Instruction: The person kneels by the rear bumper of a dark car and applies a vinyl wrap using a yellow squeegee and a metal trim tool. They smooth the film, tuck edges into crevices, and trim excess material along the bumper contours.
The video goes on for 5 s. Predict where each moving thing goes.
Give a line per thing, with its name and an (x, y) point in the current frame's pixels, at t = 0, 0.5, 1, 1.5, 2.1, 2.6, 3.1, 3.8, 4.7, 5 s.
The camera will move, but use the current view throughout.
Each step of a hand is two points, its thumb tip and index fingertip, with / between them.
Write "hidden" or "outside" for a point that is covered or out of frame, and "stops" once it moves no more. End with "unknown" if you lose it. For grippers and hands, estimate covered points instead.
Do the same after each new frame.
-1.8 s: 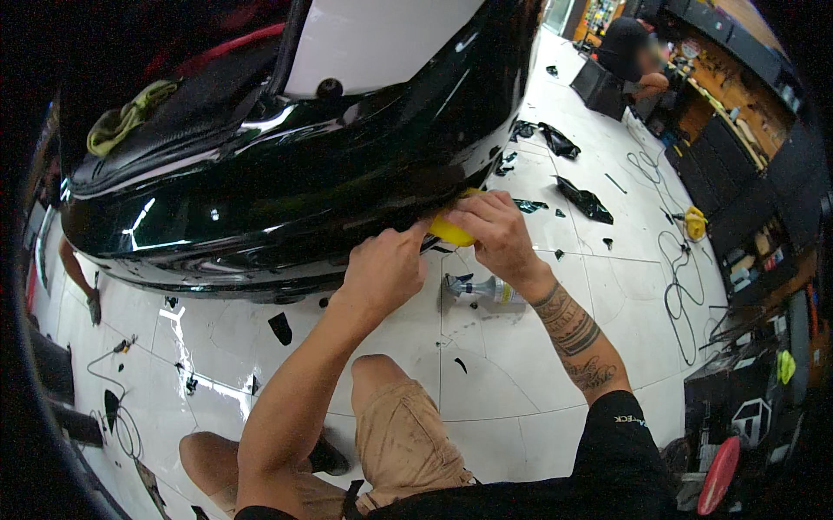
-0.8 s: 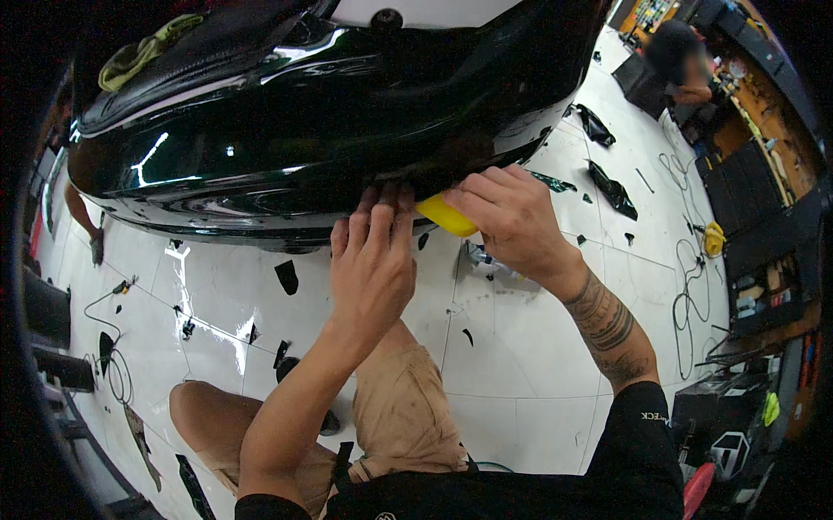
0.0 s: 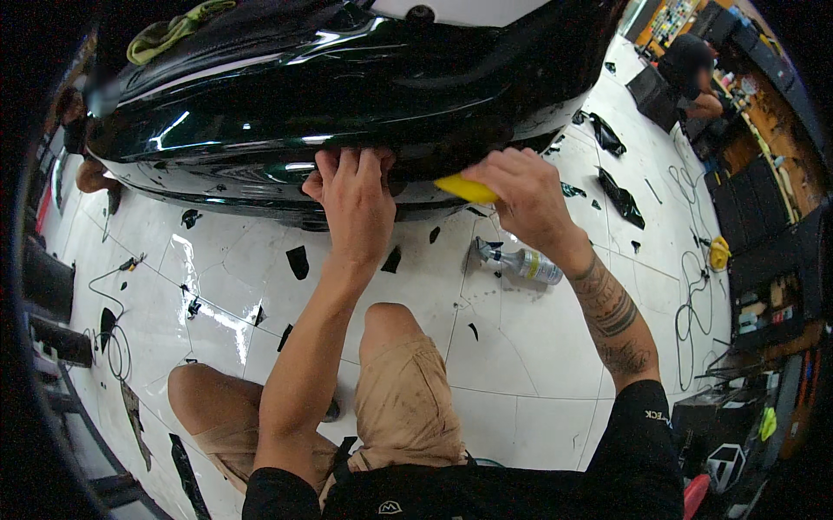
yellow squeegee: (467, 188) (429, 187) (366, 191) (340, 204) (342, 193) (287, 195) (291, 193) (248, 193) (252, 204) (237, 200)
left hand: (372, 177)/(382, 158) (302, 171)/(301, 154) (274, 217)/(286, 186) (287, 215)/(293, 171) (267, 236)/(279, 184) (267, 236)/(281, 179) (245, 223)/(262, 176) (242, 243)/(245, 203) (239, 220)/(251, 183) (238, 223)/(248, 182)
right hand: (485, 187)/(466, 176) (458, 188)/(446, 177) (388, 200)/(393, 193) (374, 210)/(354, 190) (374, 200)/(359, 182) (320, 204)/(305, 183) (322, 202)/(309, 188) (270, 201)/(274, 196) (273, 212)/(275, 201) (258, 208)/(260, 200)

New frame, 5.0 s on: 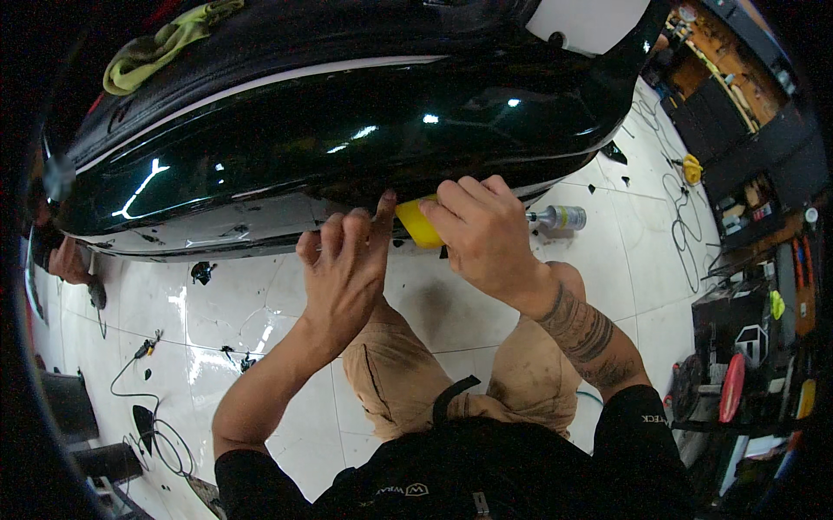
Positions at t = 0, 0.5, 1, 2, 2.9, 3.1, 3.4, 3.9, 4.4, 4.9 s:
yellow squeegee: (420, 222) (398, 216) (474, 242) (578, 298) stops
slim metal trim knife: hidden hidden hidden hidden (527, 281) (527, 223) (458, 186) (447, 170) (441, 172) (441, 173)
left hand: (365, 252)/(382, 201) (376, 270)/(370, 208) (351, 258)/(368, 195) (347, 242)/(346, 198) (370, 223)/(367, 193) (363, 225)/(362, 193) (366, 226)/(375, 188) stops
right hand: (438, 226)/(437, 216) (410, 223)/(415, 213) (487, 250)/(487, 225) (641, 420)/(630, 423) (554, 292)/(532, 284) (543, 242)/(530, 233) (484, 196)/(506, 189) (482, 179)/(471, 167) (478, 180)/(467, 168) (477, 187)/(472, 177)

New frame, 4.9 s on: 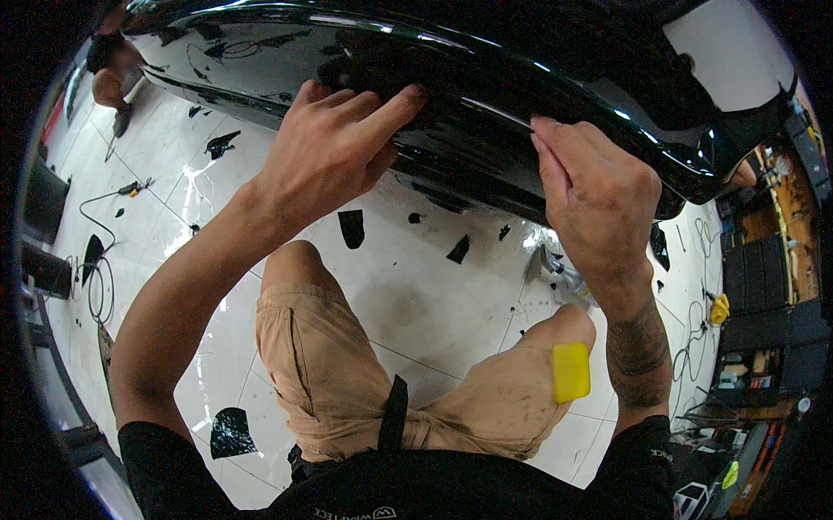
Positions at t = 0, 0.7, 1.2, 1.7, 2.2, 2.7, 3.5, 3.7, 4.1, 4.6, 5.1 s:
slim metal trim knife: (505, 116) (511, 118) (546, 135) (568, 152) (565, 164) (583, 173) (607, 172) (620, 182) (639, 193) (654, 197) (658, 204)
left hand: (385, 142)/(424, 93) (374, 136)/(416, 90) (373, 136)/(415, 91) (366, 135)/(409, 88) (366, 134)/(411, 86) (366, 136)/(410, 90) (350, 127)/(399, 88) (346, 125)/(398, 85) (341, 121)/(392, 85) (319, 108)/(367, 73) (314, 101)/(352, 70)
right hand: (541, 156)/(541, 139) (554, 149)/(551, 138) (581, 171)/(586, 167) (601, 183)/(605, 181) (599, 196)/(594, 180) (614, 203)/(615, 191) (635, 195)/(631, 180) (642, 201)/(639, 187) (658, 209)/(656, 198) (683, 217)/(688, 233) (676, 222)/(689, 242)

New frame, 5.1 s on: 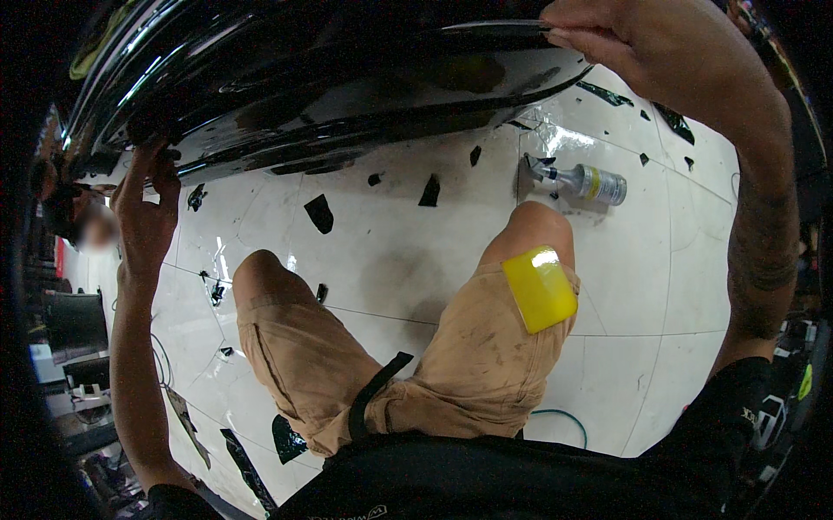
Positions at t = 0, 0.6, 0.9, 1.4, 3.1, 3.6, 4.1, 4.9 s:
slim metal trim knife: (508, 25) (549, 16) (564, 19) (588, 24) hidden (686, 64) (596, 25) (644, 9)
left hand: (162, 167)/(162, 132) (153, 168)/(155, 133) (151, 170)/(153, 135) (150, 173)/(151, 142) (141, 176)/(140, 152) (152, 173)/(158, 144) (158, 176)/(165, 136) (170, 171)/(174, 135)
right hand: (569, 36)/(623, 60) (601, 23)/(639, 42) (603, 27)/(640, 45) (631, 41)/(635, 44) (668, 21)/(662, 15) (696, 72)/(701, 73) (610, 24)/(589, 8) (596, 18)/(609, 25)

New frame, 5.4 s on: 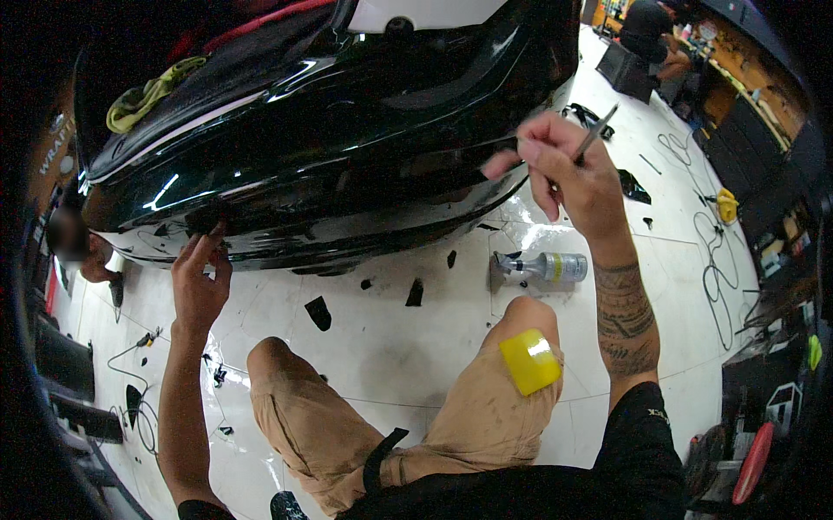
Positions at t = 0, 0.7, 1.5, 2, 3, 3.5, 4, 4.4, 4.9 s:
slim metal trim knife: (588, 140) outside (402, 199) (407, 232) (317, 235) (295, 228) (271, 208) (273, 215) (272, 187)
thin strip of dark vinyl: hidden (346, 158) (374, 236) (386, 267) (311, 172) (274, 157) (270, 156) hidden hidden
left hand: (218, 256)/(224, 224) (242, 245)/(237, 222) (244, 248)/(237, 222) (245, 248)/(240, 221) (256, 250)/(248, 219) (253, 250)/(245, 220) (254, 256)/(244, 220) (257, 256)/(245, 224) (257, 251)/(245, 212)
right hand: (528, 142)/(519, 150) (343, 54)/(350, 60) (426, 192)/(421, 188) (396, 194)/(391, 185) (336, 212)/(316, 197) (314, 213)/(297, 194) (284, 217)/(274, 195) (284, 214)/(270, 201) (279, 200)/(282, 193)

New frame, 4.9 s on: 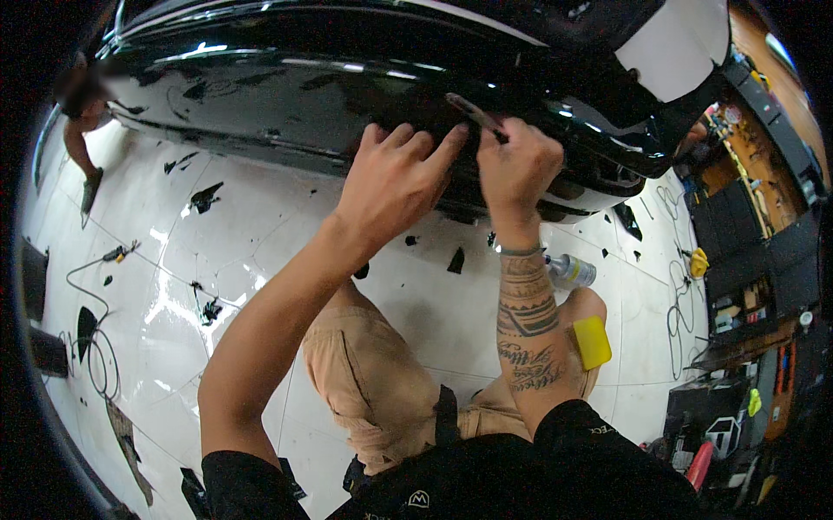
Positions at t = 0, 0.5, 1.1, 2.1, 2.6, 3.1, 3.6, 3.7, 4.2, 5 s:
slim metal trim knife: (482, 118) (482, 129) (477, 151) (690, 378) (661, 307) (494, 137) (473, 99) (468, 96) (462, 93) (472, 179)
left hand: (436, 172)/(461, 128) (422, 170)/(454, 121) (422, 166)/(457, 116) (400, 94)/(393, 40) (400, 103)/(408, 37) (371, 95)/(398, 27) (384, 100)/(410, 26) (384, 99)/(410, 25) (392, 97)/(409, 24) (408, 91)/(383, 16)
right hand: (483, 134)/(494, 130) (473, 132)/(475, 118) (468, 135)/(481, 147) (692, 383)/(693, 384) (663, 318)/(661, 322) (509, 195)/(495, 172) (468, 137)/(446, 132) (465, 135)/(445, 130) (462, 132)/(442, 136) (486, 216)/(473, 193)

